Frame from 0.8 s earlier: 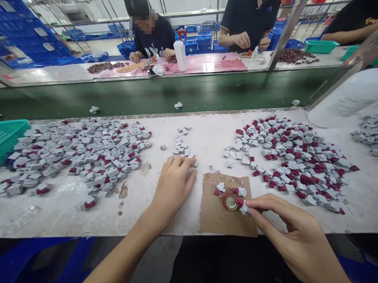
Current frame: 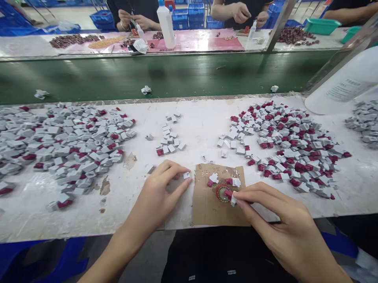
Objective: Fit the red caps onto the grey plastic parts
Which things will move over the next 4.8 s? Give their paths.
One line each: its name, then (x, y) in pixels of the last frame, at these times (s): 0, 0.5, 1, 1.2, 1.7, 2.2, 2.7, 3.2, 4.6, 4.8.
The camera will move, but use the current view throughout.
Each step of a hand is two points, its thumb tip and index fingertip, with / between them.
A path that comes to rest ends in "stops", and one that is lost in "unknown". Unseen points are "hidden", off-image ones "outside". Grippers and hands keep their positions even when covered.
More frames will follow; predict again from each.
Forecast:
grey plastic part with red cap: (231, 197) (251, 180) (245, 183) (239, 189) hidden (196, 78) (67, 91) stops
grey plastic part with red cap: (275, 89) (275, 89) (275, 89) (275, 89) (275, 89) (220, 83) (243, 150) (235, 198) (255, 169) (239, 133)
small grey plastic block: (187, 175) (228, 174) (231, 178) (229, 185) hidden hidden hidden hidden hidden hidden
small grey plastic block: hidden hidden hidden hidden hidden hidden (173, 117) (205, 160) (240, 168) hidden
left hand: (188, 177)/(190, 175) (243, 181)/(238, 171) (244, 187)/(243, 178) (244, 193)/(242, 186) (220, 113)/(220, 114) (201, 94)/(202, 90) (180, 117)/(180, 119) (207, 163)/(210, 160) (251, 173)/(250, 170) (235, 137)/(234, 138)
right hand: (242, 200)/(234, 201) (260, 178)/(256, 176) (251, 185)/(247, 182) (244, 187)/(239, 185) (245, 109)/(241, 101) (225, 91)/(221, 90) (251, 162)/(245, 157) (241, 199)/(233, 201) (250, 178)/(253, 172) (242, 133)/(240, 130)

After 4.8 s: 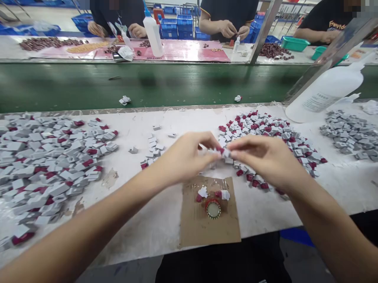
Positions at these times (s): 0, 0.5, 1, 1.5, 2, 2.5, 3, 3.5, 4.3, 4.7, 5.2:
grey plastic part with red cap: (224, 152) (205, 95) (3, 136) stops
grey plastic part with red cap: (237, 98) (234, 112) (230, 127) (231, 205) (216, 233) (218, 233) (235, 232) (235, 221) (192, 91) (143, 105) (143, 105)
grey plastic part with red cap: hidden hidden hidden hidden (274, 108) (274, 108) (274, 108) (274, 108) (227, 104) (209, 103) (220, 198)
small grey plastic block: hidden hidden hidden hidden (183, 174) (183, 195) (218, 194) (228, 197) hidden hidden hidden
left hand: (222, 151)/(221, 152) (205, 99)/(203, 97) (229, 124)/(231, 125) (203, 178)/(203, 168) (182, 175)/(185, 177) (175, 197)/(191, 191) (227, 200)/(223, 191) (238, 204)/(236, 195) (195, 101)/(193, 100) (206, 102)/(206, 104) (231, 192)/(231, 189)
right hand: (229, 148)/(227, 144) (222, 99)/(221, 99) (224, 135)/(229, 129) (239, 200)/(239, 193) (231, 219)/(223, 222) (233, 219)/(225, 221) (246, 198)/(243, 191) (241, 202)/(241, 196) (224, 101)/(225, 99) (215, 111)/(215, 99) (228, 197)/(231, 182)

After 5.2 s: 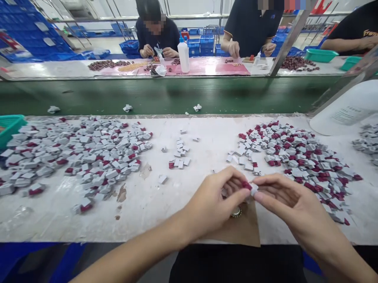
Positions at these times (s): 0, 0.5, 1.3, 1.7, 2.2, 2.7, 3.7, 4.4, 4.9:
grey plastic part with red cap: (250, 187) (260, 212) (253, 220) (248, 215) (245, 212) (257, 209) (260, 201) (222, 104) (208, 105)
grey plastic part with red cap: hidden hidden hidden hidden hidden hidden (287, 126) (264, 106) (262, 129)
small grey plastic block: hidden hidden (202, 192) (202, 196) (202, 194) (224, 196) (246, 194) hidden hidden
left hand: (254, 190)/(254, 188) (188, 164)/(186, 163) (199, 197)/(206, 191) (200, 199)/(205, 195) (204, 200)/(207, 192) (232, 201)/(227, 195) (256, 199)/(257, 194) (221, 110)/(221, 108) (248, 110)/(244, 114)
right hand: (252, 195)/(253, 183) (259, 210)/(258, 200) (258, 219)/(251, 215) (257, 213)/(253, 214) (252, 211)/(248, 209) (261, 205)/(262, 200) (261, 197)/(262, 194) (264, 108)/(267, 108) (245, 122)/(255, 118)

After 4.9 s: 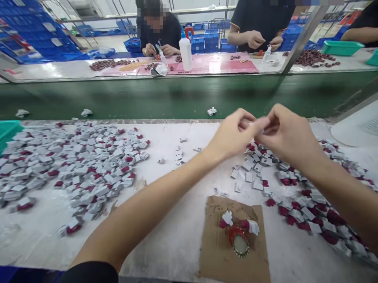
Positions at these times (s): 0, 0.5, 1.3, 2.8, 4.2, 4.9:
grey plastic part with red cap: (278, 138) (282, 245) outside hidden (239, 152) (141, 116)
grey plastic part with red cap: hidden hidden hidden (316, 147) (316, 147) (237, 115)
small grey plastic block: (197, 149) (197, 149) (209, 168) (263, 228) hidden hidden
left hand: (260, 119)/(254, 123) (274, 220)/(270, 212) (204, 168)/(207, 168) (295, 262)/(265, 228) (236, 153)/(233, 150) (230, 123)/(232, 116)
right hand: (254, 132)/(268, 129) (276, 229)/(273, 217) (265, 264)/(264, 278) (296, 242)/(305, 245) (249, 149)/(246, 143) (234, 111)/(236, 113)

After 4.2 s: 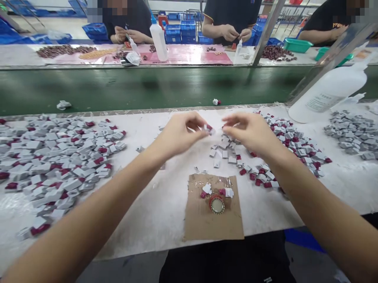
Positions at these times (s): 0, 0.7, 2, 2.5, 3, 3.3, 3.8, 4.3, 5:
grey plastic part with red cap: (209, 129) (107, 99) stops
grey plastic part with red cap: (217, 101) (207, 98) (226, 214) (242, 205) (239, 202) (234, 195) (191, 99) (80, 105) (80, 105)
grey plastic part with red cap: hidden (256, 99) (256, 99) (256, 99) (256, 99) (256, 99) (209, 103) (225, 146) (224, 217)
small grey plastic block: hidden hidden (177, 185) (212, 190) (226, 189) (225, 187) hidden hidden hidden
small grey plastic block: hidden hidden hidden hidden hidden hidden hidden (160, 126) (184, 183)
left hand: (210, 134)/(207, 132) (204, 108)/(206, 102) (180, 188)/(182, 185) (219, 197)/(216, 189) (239, 198)/(234, 187) (235, 194)/(236, 189) (191, 101)/(190, 101) (163, 130)/(166, 126) (184, 186)/(190, 183)
right hand: (221, 130)/(218, 125) (205, 95)/(208, 98) (232, 215)/(228, 215) (247, 199)/(251, 195) (243, 197)/(247, 193) (236, 196)/(239, 193) (210, 107)/(206, 103) (232, 149)/(231, 150) (234, 215)/(227, 219)

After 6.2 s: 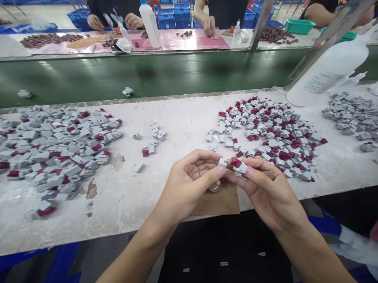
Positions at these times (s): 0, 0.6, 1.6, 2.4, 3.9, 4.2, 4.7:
grey plastic part with red cap: (239, 165) (232, 160) (182, 82) (165, 86) stops
grey plastic part with red cap: hidden hidden (219, 115) (242, 181) (239, 163) (236, 164) (228, 137)
small grey plastic block: hidden hidden hidden (161, 139) (225, 160) (226, 162) hidden
left hand: (234, 168)/(224, 160) (237, 170)/(229, 161) (186, 95)/(182, 85) (162, 141)/(166, 142) (233, 167)/(229, 160) (235, 167)/(234, 161) (225, 138)/(225, 137)
right hand: (244, 166)/(243, 164) (235, 167)/(237, 163) (221, 118)/(219, 119) (246, 186)/(244, 188) (246, 164)/(244, 162) (242, 165)/(241, 162) (240, 141)/(236, 138)

